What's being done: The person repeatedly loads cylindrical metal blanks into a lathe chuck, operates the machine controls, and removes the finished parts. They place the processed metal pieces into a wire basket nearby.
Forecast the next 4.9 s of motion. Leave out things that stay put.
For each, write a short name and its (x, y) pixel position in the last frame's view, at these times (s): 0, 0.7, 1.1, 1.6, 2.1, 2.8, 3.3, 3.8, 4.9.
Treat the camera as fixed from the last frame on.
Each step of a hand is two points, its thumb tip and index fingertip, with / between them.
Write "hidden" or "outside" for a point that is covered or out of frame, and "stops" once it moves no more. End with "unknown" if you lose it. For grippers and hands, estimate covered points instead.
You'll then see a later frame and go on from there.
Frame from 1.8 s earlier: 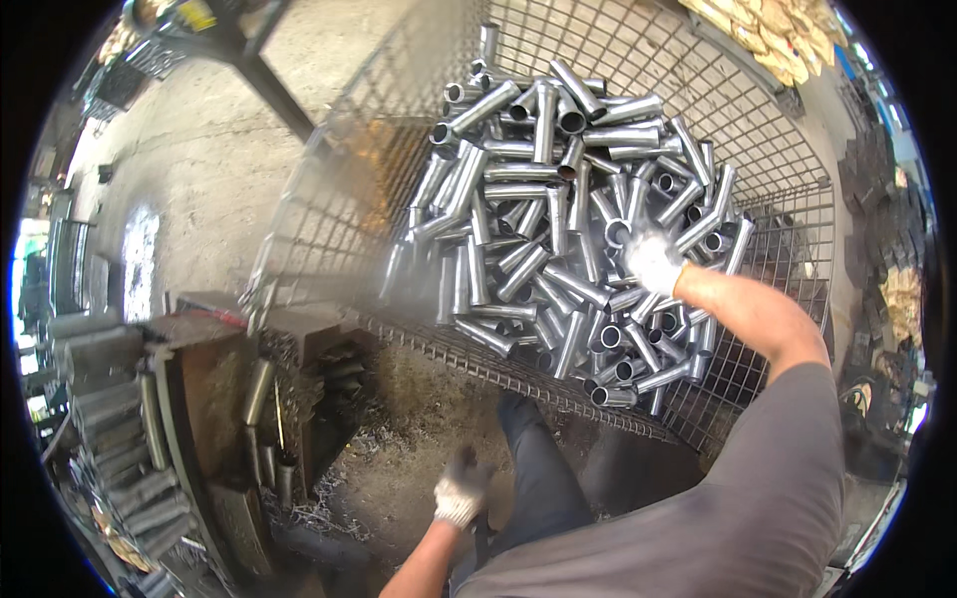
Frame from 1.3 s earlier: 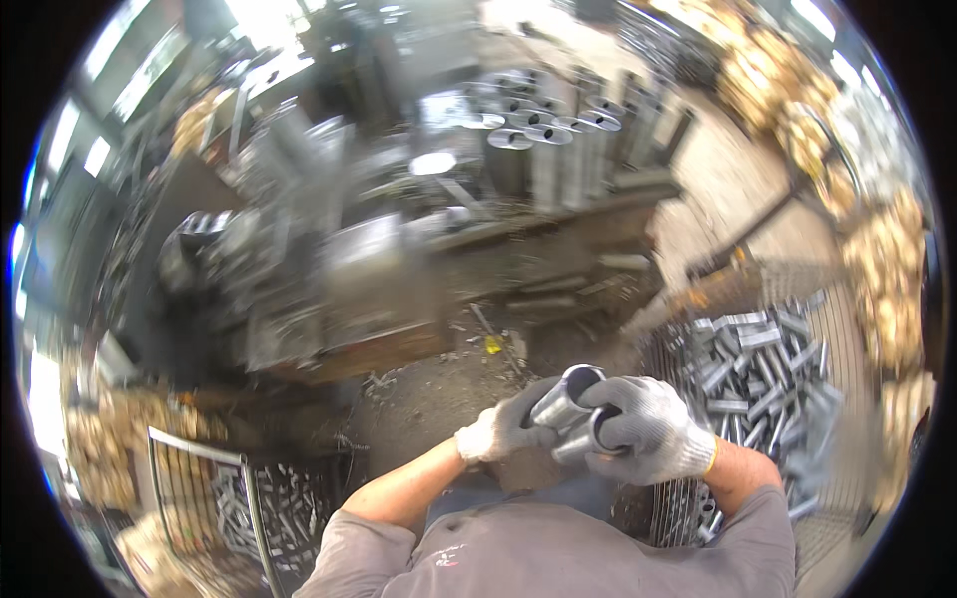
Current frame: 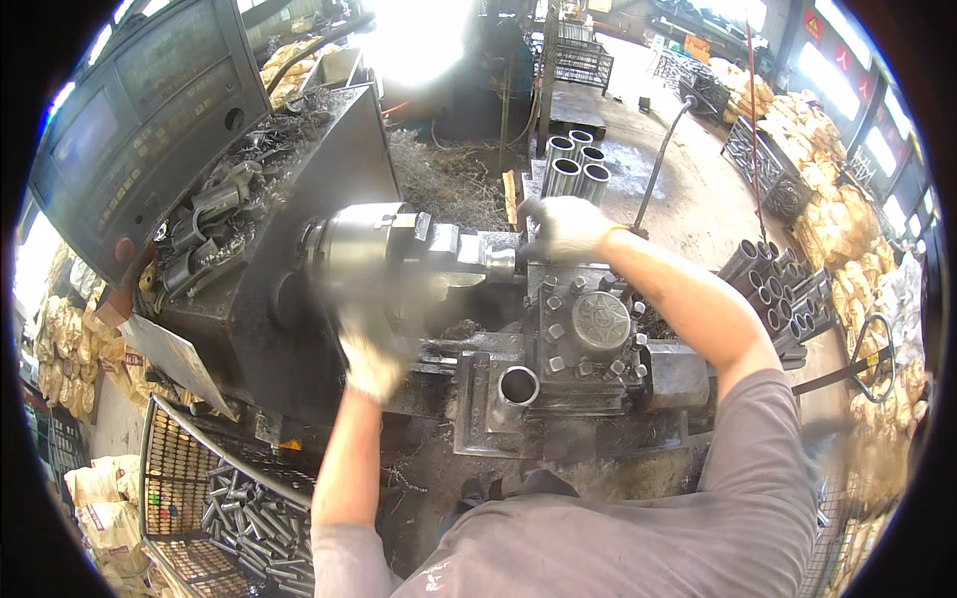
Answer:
flared steel tube: (513, 396) (513, 396) (513, 396) (513, 396) (518, 398) (417, 426) (498, 283) (502, 259) (504, 269)
flared steel tube: (502, 256) (580, 237) (601, 247) (463, 447) (601, 429) (597, 437) stops
left hand: (416, 308)/(390, 263) (392, 259)/(375, 216) (417, 295)/(375, 238) (477, 427)/(467, 413) (512, 415)/(490, 369) (364, 384)/(416, 371) (512, 366)/(517, 374) (337, 437)/(344, 432) (197, 259)/(176, 233)
right hand: (530, 250)/(531, 213) (596, 273)/(595, 240) (600, 314)/(612, 237) (479, 483)/(503, 461) (564, 440)/(583, 417) (468, 429)/(483, 406) (532, 328)/(521, 247) (516, 294)/(512, 273) (707, 378)/(712, 364)

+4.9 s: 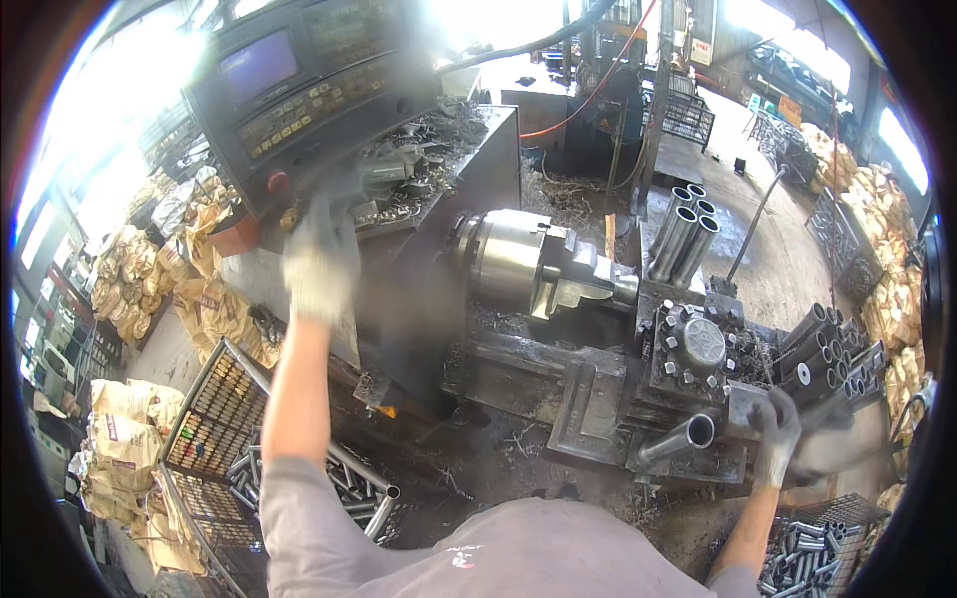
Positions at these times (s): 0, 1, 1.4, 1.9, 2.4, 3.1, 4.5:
flared steel tube: (676, 441) (668, 438) outside hidden hidden hidden hidden
left hand: (345, 219)/(324, 191) outside outside outside outside unknown
right hand: (766, 402)/(771, 392) (642, 455)/(655, 435) outside unknown

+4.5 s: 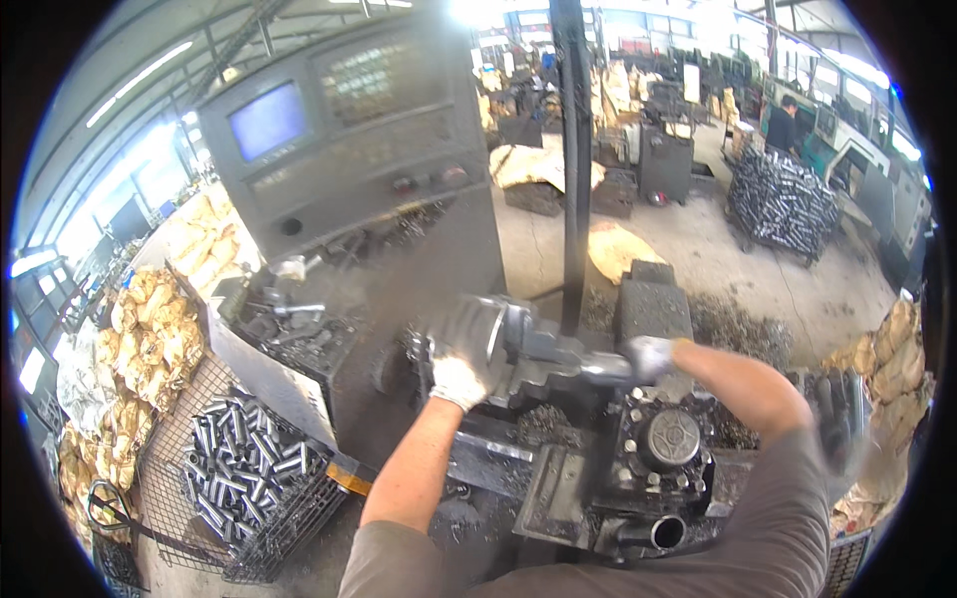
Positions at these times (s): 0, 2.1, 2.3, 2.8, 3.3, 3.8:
flared steel tube: (649, 534) (505, 519) (501, 506) (657, 437) (592, 366) (564, 357)
left hand: (496, 351)/(493, 310) (508, 491)/(524, 499) (482, 464)/(513, 470) (611, 332)/(599, 320) (480, 433)/(480, 420) (325, 490)/(339, 501)
right hand: (628, 393)/(630, 374) (551, 529)/(563, 501) (534, 510)/(549, 506) (624, 510)/(660, 422) (621, 390)/(614, 361) (586, 387)/(593, 370)

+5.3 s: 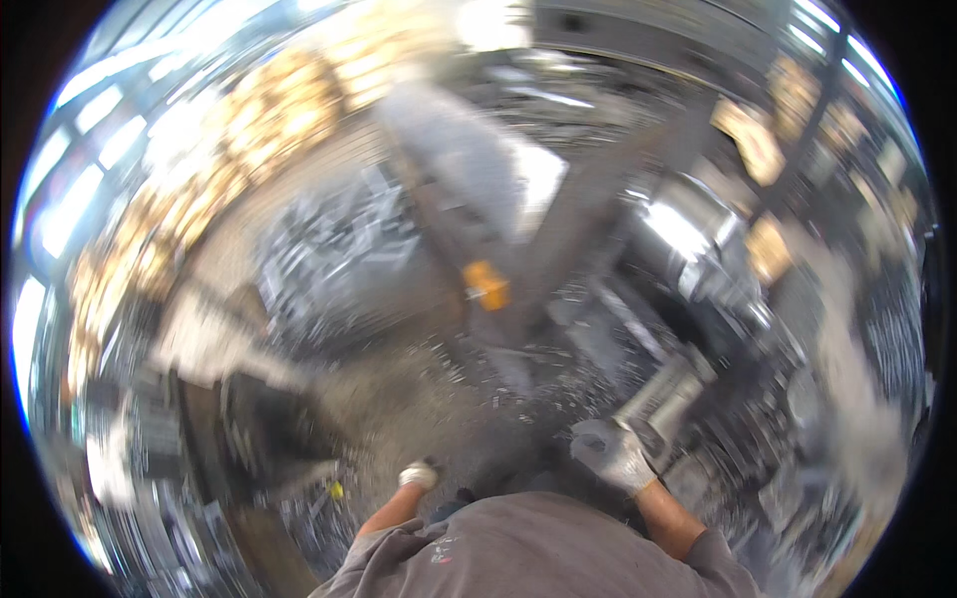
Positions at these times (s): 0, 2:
left hand: (444, 466)/(436, 461) outside
right hand: (576, 448)/(579, 427) outside

